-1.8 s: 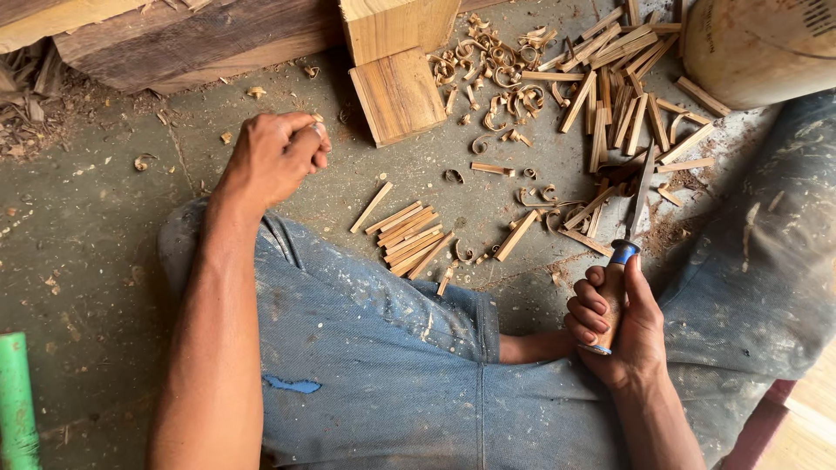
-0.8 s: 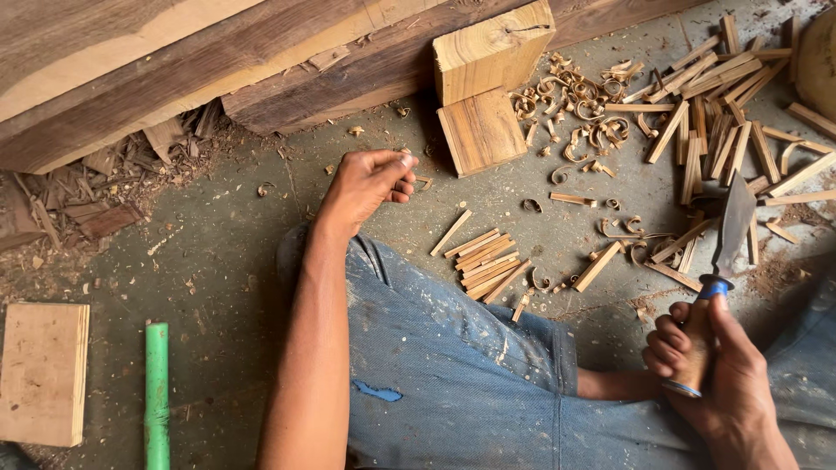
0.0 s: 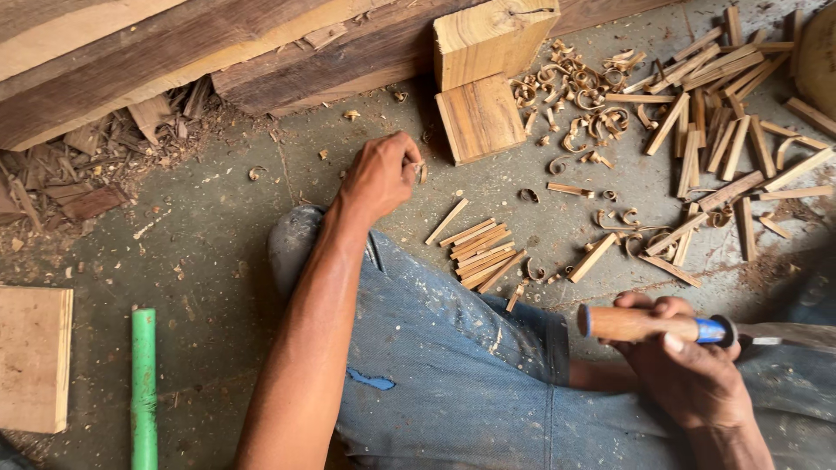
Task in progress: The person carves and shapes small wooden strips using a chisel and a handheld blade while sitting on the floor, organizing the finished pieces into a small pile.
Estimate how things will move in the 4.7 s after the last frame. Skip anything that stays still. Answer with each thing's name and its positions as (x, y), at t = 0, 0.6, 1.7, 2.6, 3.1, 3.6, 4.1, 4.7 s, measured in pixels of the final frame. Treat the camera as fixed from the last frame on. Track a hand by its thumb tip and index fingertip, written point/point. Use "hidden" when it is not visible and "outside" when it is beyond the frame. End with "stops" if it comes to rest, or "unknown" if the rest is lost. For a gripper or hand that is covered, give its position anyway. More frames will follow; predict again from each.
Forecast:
wide chisel with wooden handle and blue collar: (711, 332) (715, 326) (715, 319) (713, 319) (705, 315) (700, 314) stops
left hand: (406, 168)/(414, 159) (395, 158)/(409, 153) (399, 151)/(404, 141) (402, 157)/(405, 152) (397, 149)/(402, 140) (400, 156)/(406, 149) (408, 161)/(411, 155) (512, 365)/(529, 334)
right hand: (673, 343)/(660, 315) (675, 340)/(661, 309) (675, 332)/(659, 308) (674, 330)/(656, 308) (668, 329)/(648, 304) (664, 330)/(644, 303) (665, 322)/(640, 300) (665, 330)/(641, 308)

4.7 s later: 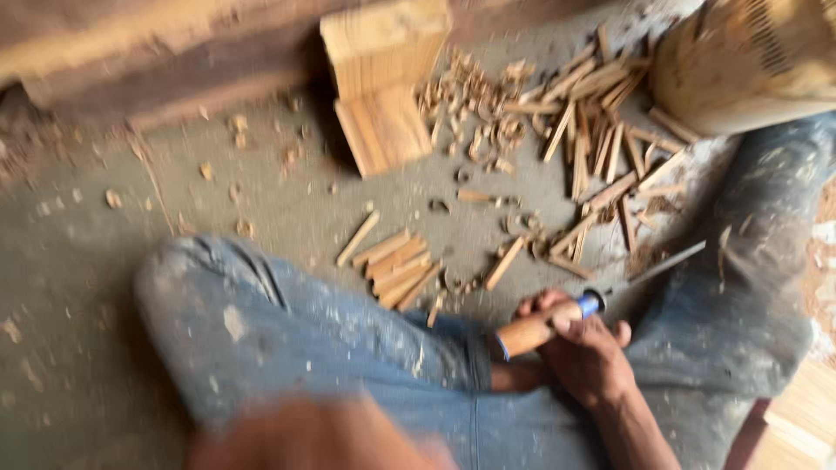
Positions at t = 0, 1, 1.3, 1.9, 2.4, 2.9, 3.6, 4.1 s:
wide chisel with wooden handle and blue collar: (589, 304) (594, 301) (596, 301) (652, 312) (669, 318) stops
small pale wooden strip: hidden hidden hidden hidden hidden (576, 113) (586, 184) (537, 227)
left hand: (420, 402)/(434, 366) (571, 438)/(593, 411) (565, 429)/(589, 401) (406, 257)/(401, 242) (553, 208)/(550, 186) (560, 175)/(551, 136) (540, 189)/(533, 179) (541, 145)/(558, 128)
right hand: (564, 324)/(544, 304) (588, 325)/(546, 307) (578, 327)/(551, 305) (628, 344)/(620, 323) (645, 351)/(635, 327) (636, 345)/(627, 323) (635, 344)/(622, 321) (642, 344)/(624, 321)

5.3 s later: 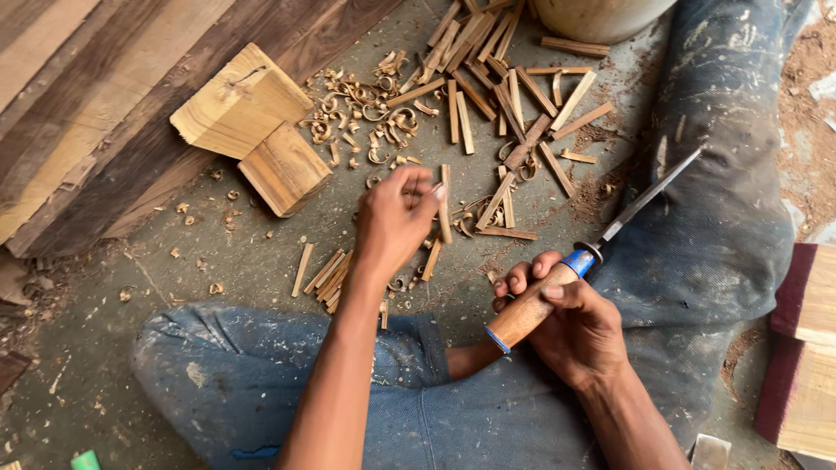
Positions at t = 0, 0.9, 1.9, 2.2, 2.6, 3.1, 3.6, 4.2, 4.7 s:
wide chisel with wooden handle and blue collar: (580, 261) (582, 266) (524, 257) (514, 262) (509, 260) (482, 275) (402, 286) (354, 282) (362, 285)
small wooden strip with dark grain: hidden (473, 84) (346, 244) (326, 221) (281, 158) (282, 160) (277, 155) stops
left hand: (435, 193)/(428, 178) (466, 116)/(466, 101) (347, 244)/(352, 231) (342, 236)/(336, 224) (289, 162)/(285, 165) (282, 153)/(283, 161) (251, 238)/(259, 238) (341, 288)/(331, 244) (348, 291)/(337, 249)
right hand: (551, 293)/(540, 274) (551, 302)/(542, 281) (504, 292)/(499, 284) (495, 306)/(492, 286) (488, 291)/(487, 276) (470, 313)/(461, 285) (401, 312)/(412, 324) (351, 295)/(368, 317) (363, 297)/(380, 320)

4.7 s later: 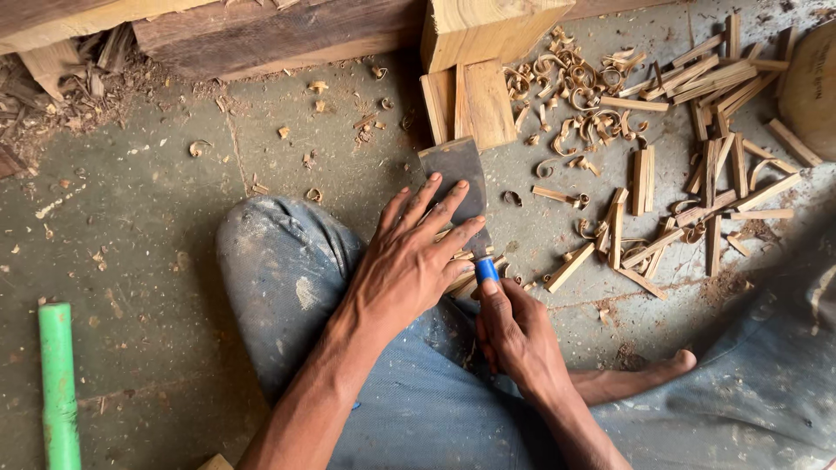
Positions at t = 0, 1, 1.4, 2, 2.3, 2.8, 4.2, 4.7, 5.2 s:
wide chisel with wooden handle and blue collar: (486, 269) (490, 227) (487, 250) (487, 202) (500, 218) (521, 196) (514, 270) (505, 261) (499, 247)
left hand: (470, 268)/(478, 221) (471, 217)/(483, 178) (473, 239)/(481, 202) (467, 198)/(488, 159) (479, 204)/(496, 167) (466, 175)/(469, 142) (475, 98)/(442, 103) (477, 103)/(444, 112) (485, 241)/(485, 191)
right hand: (488, 283)/(476, 308) (493, 231)/(487, 277) (490, 251)/(483, 294) (492, 217)/(482, 260) (503, 222)/(496, 269) (530, 205)/(515, 248) (520, 283)/(507, 318) (508, 268)/(501, 310) (502, 254)/(494, 298)

